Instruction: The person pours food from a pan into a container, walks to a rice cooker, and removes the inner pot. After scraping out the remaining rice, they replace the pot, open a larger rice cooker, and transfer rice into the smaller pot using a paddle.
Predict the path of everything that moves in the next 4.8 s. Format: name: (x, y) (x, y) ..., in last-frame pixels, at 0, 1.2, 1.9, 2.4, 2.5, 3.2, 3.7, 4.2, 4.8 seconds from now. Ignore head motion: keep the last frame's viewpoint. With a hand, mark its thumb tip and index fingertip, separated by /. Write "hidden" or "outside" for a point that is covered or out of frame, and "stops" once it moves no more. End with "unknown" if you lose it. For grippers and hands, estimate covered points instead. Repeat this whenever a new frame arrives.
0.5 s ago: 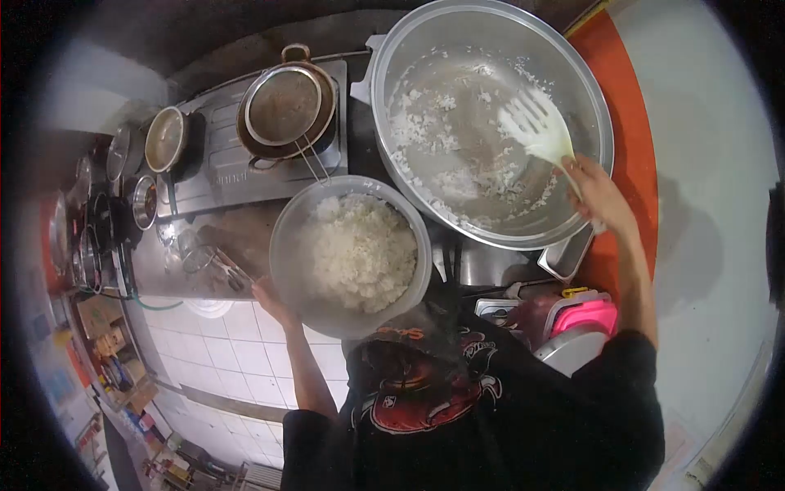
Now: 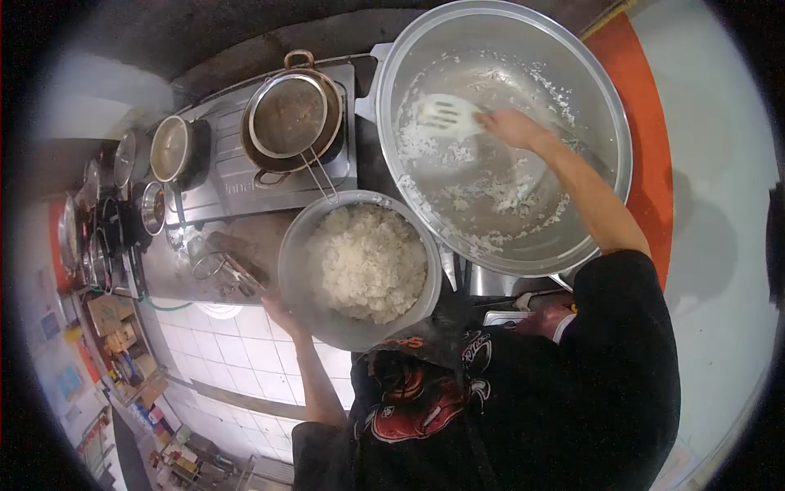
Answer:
white slotted rice paddle: (454, 117) (402, 302) (537, 194) (439, 140) (439, 131) (501, 198) (530, 131) (441, 144) (417, 294)
left hand: (270, 297)/(280, 289) (286, 288)/(284, 291) (269, 296)/(277, 284) (269, 294)/(278, 285) (269, 294)/(280, 286) (265, 296)/(282, 288) stops
right hand: (483, 116)/(493, 127) (441, 304)/(450, 296) (550, 187)/(569, 188) (461, 145)/(481, 168) (465, 137)/(484, 161) (553, 214)/(561, 217) (546, 126)/(565, 129) (464, 137)/(480, 147) (471, 290)/(486, 278)

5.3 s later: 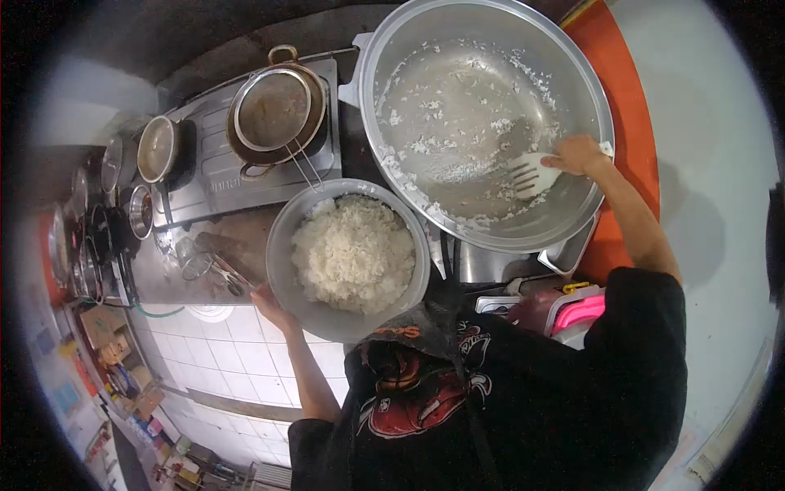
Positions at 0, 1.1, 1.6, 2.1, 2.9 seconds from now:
white slotted rice paddle: (536, 173) (419, 136) (359, 288) (331, 286) (433, 298)
left hand: (252, 294)/(270, 282) (253, 292)/(267, 283) (256, 292)/(267, 283) (258, 288)/(271, 280) (274, 285)/(276, 279)
right hand: (546, 160)/(566, 158) (456, 140)/(473, 165) (381, 289)/(388, 272) (368, 295)/(368, 282) (444, 337)/(448, 327)

